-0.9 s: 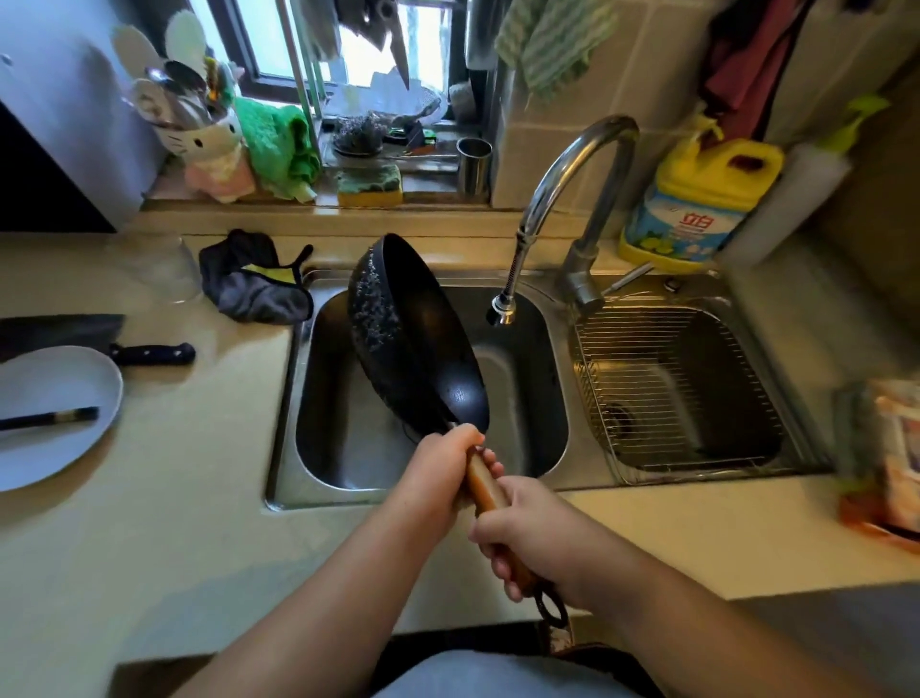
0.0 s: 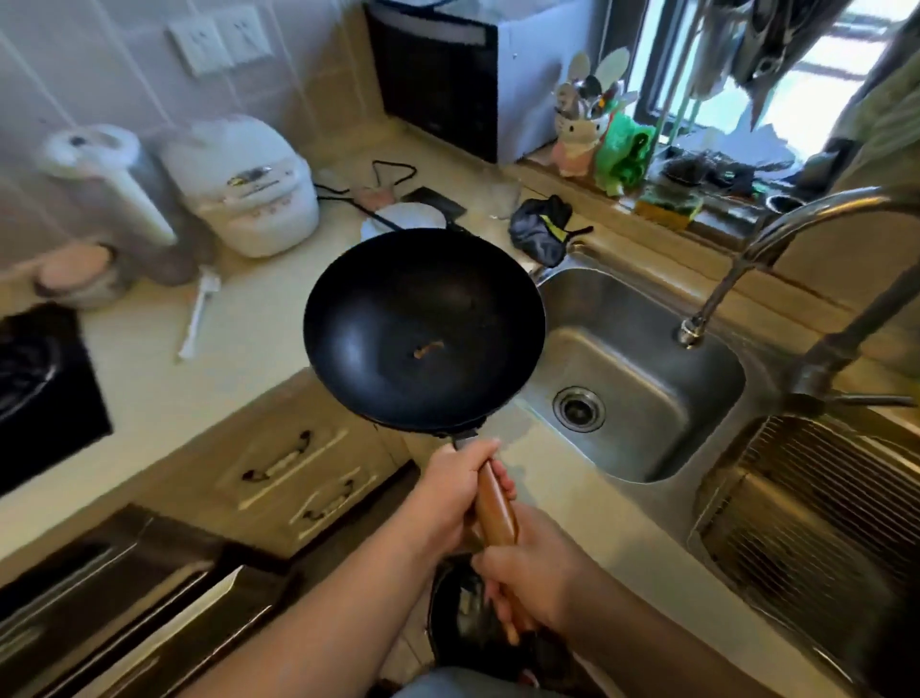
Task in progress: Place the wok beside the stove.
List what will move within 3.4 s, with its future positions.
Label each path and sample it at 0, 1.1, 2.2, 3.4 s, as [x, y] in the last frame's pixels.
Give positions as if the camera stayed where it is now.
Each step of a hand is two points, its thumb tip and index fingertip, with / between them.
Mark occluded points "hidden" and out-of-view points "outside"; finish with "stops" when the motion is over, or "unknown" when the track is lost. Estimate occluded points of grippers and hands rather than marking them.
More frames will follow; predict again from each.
black wok with wooden handle: [424, 331] outside outside outside
left hand: [502, 442]/[503, 464] outside outside outside
right hand: [481, 565]/[476, 550] outside outside outside

